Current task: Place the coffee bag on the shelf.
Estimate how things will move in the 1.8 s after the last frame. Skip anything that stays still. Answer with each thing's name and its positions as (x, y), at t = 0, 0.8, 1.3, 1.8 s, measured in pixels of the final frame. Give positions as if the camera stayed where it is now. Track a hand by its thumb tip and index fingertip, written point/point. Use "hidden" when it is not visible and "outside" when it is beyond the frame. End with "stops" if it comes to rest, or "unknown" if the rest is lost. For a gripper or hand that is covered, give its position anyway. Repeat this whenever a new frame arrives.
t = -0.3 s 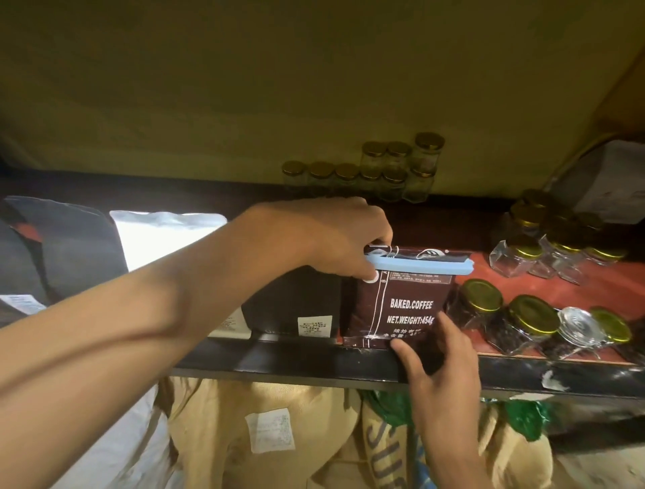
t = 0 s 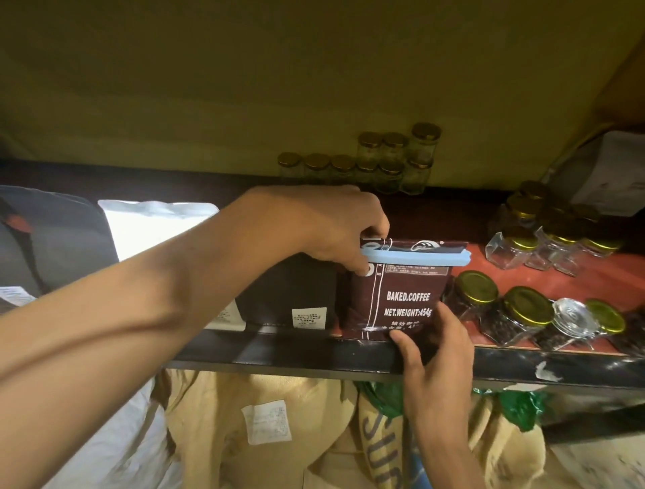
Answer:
brown coffee bag with blue clip: (401, 289) (397, 287) (381, 287) (381, 287)
left hand: (376, 268)/(379, 253) (204, 246)/(184, 230) (278, 253)/(283, 169) (308, 262)/(317, 177)
right hand: (393, 332)/(432, 301) (389, 321)/(443, 277) (359, 289)/(422, 211) (342, 282)/(385, 205)

